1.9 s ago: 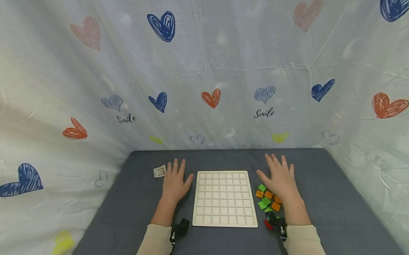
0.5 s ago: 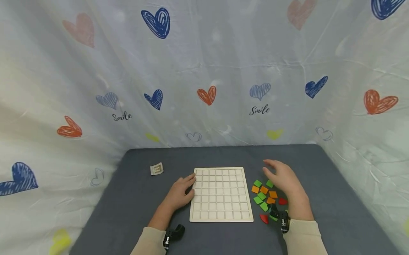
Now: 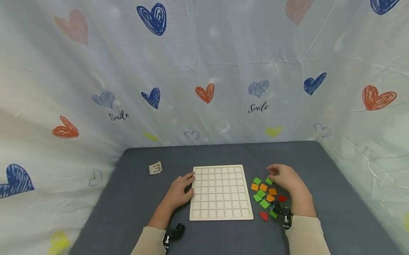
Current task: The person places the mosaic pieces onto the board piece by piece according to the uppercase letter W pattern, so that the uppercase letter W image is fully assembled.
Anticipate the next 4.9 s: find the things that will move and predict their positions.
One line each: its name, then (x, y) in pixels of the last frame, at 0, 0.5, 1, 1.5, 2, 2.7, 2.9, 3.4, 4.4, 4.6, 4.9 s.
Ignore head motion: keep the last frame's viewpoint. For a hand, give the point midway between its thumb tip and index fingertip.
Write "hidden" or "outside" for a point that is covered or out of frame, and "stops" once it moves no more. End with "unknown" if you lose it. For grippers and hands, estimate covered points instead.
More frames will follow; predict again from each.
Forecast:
green square tile: (269, 181) (269, 181) (270, 180) (265, 167) (245, 165) (231, 176) (232, 178) (233, 181) stops
right hand: (267, 174) (270, 183) (271, 182) (266, 169) (246, 166) (231, 176) (232, 178) (233, 181) (233, 181) (234, 179) (243, 172)

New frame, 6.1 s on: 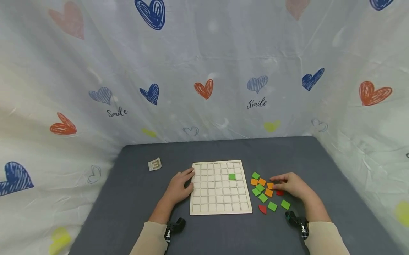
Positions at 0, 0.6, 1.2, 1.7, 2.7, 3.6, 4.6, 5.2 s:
orange square tile: (270, 186) (270, 185) (259, 171) (245, 175) (233, 184) stops
right hand: (269, 184) (270, 186) (258, 171) (246, 175) (233, 184) (233, 184) (256, 172) (256, 175)

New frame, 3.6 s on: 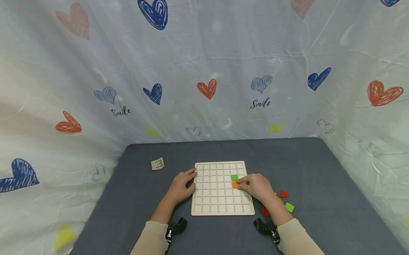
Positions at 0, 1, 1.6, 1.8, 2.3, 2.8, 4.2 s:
green square tile: (259, 177) (259, 177) (259, 177) (259, 177) (262, 176) (264, 175) (239, 185)
right hand: (235, 185) (259, 173) (259, 176) (260, 176) (263, 176) (266, 176) (240, 186)

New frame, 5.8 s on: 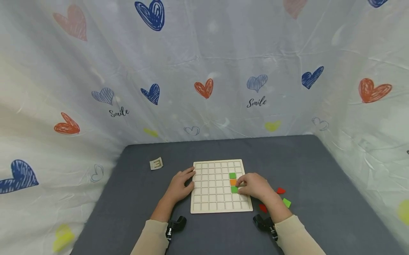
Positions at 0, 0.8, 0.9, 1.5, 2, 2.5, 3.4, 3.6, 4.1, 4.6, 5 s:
red quarter-circle tile: (281, 191) (279, 189) (278, 188) (277, 187) (275, 185) (277, 187) (278, 189) (277, 189) (278, 190) (279, 187) (271, 178)
right hand: (236, 190) (263, 186) (269, 188) (280, 194) (277, 192) (279, 194) (276, 190) (276, 190) (275, 190) (277, 189) (269, 181)

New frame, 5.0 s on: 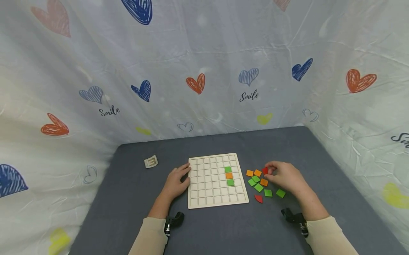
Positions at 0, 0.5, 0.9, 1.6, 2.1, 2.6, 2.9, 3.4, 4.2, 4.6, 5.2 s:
red quarter-circle tile: (266, 170) (257, 170) (248, 174) (233, 187) (232, 189) stops
right hand: (263, 173) (255, 172) (247, 177) (232, 188) (231, 191) (229, 191) (228, 190) (238, 182) (252, 181) stops

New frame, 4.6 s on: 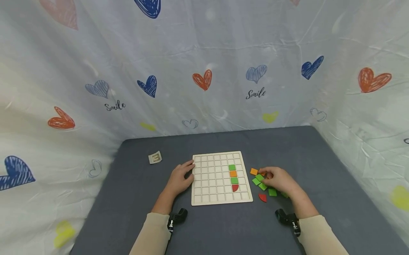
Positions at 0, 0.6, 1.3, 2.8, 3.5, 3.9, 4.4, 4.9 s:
green square tile: (260, 178) (257, 176) (255, 169) (230, 179) (227, 189) stops
right hand: (259, 177) (256, 178) (257, 171) (230, 180) (228, 189) (227, 190) (235, 177) (255, 165)

